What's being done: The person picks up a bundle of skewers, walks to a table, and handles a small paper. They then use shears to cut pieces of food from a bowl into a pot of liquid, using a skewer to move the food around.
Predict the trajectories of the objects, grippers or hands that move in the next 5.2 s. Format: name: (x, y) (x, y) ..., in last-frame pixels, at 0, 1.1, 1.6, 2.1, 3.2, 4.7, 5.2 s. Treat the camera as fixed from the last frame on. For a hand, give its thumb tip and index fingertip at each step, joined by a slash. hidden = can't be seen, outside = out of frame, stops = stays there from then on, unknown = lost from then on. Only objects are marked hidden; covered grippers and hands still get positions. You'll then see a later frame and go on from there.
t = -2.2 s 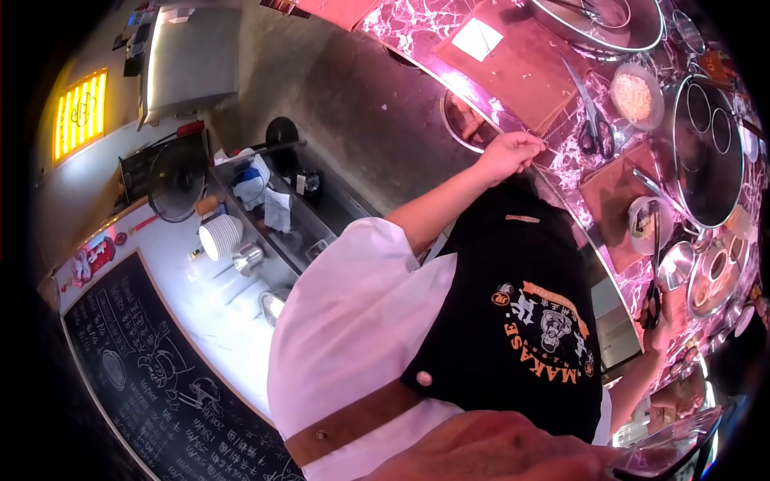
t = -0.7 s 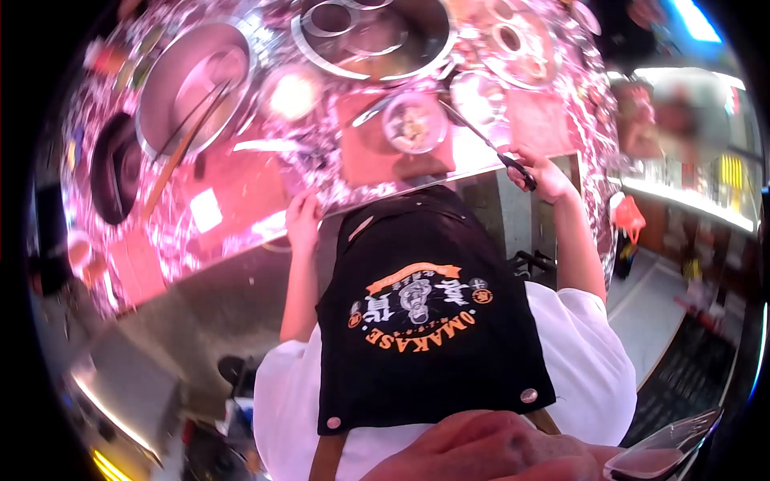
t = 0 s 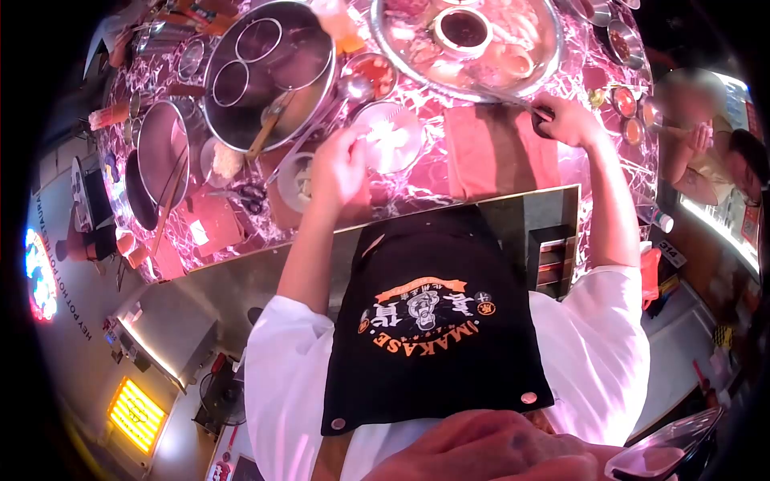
black-handled kitchen shears: (520, 105) (432, 283) (438, 281) (461, 247) hidden (455, 280) (343, 391)
thin two-pronged metal skewer: hidden (416, 186) (419, 202) hidden hidden (421, 262) (286, 350)
long pale piece of meat: hidden hidden hidden hidden hidden (432, 255) (302, 374)
left hand: (361, 139)/(366, 130) (429, 182)/(432, 182) (431, 202)/(434, 209) (387, 223)/(389, 219) (443, 209)/(443, 208) (412, 265)/(416, 262) (282, 355)/(282, 346)
right hand: (543, 125)/(536, 105) (423, 291)/(433, 283) (428, 290)/(439, 281) (460, 263)/(467, 250) (472, 227)/(473, 227) (467, 299)/(459, 283) (380, 407)/(341, 406)

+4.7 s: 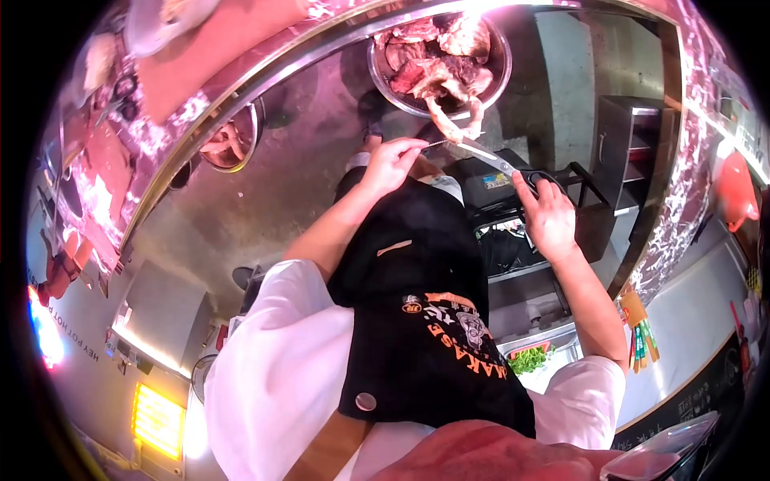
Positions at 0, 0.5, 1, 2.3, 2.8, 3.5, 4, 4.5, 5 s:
black-handled kitchen shears: (508, 170) hidden hidden hidden (105, 53) hidden hidden hidden hidden
thin two-pronged metal skewer: (436, 143) hidden hidden hidden hidden (72, 287) (80, 258) (94, 277) (95, 279)
long pale piece of meat: (457, 124) (168, 470) hidden hidden hidden hidden hidden hidden hidden
clear plastic bowl of food chunks: (168, 18) (168, 18) (168, 18) (168, 18) (168, 18) (168, 18) outside (81, 185) (78, 185)
left hand: (419, 152)/(425, 145) (132, 411)/(119, 391) unknown

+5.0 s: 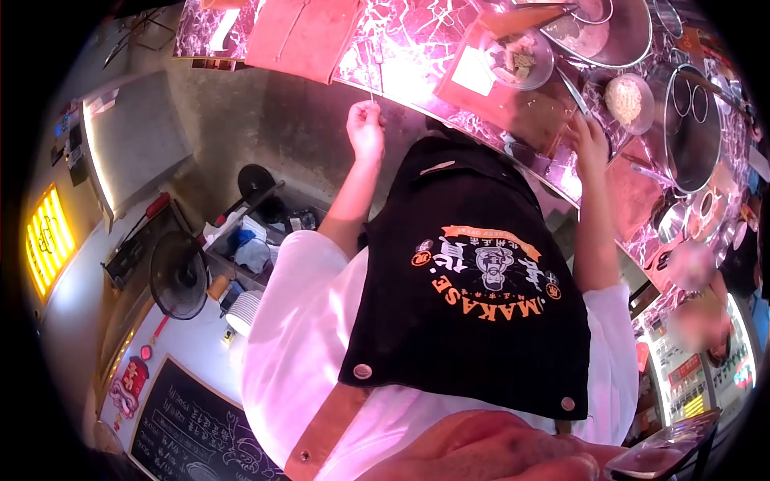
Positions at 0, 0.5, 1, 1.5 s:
thin two-pronged metal skewer: (372, 96) (552, 156) (646, 215) (647, 223)
wooden-handled strainer basket: hidden hidden (702, 89) (724, 107)
left hand: (375, 104)/(374, 105) (519, 154)/(515, 155) (611, 199)/(614, 190) (541, 10)/outside
right hand: (578, 117)/(572, 119) (656, 229)/(652, 228) (699, 78)/(699, 74) unknown

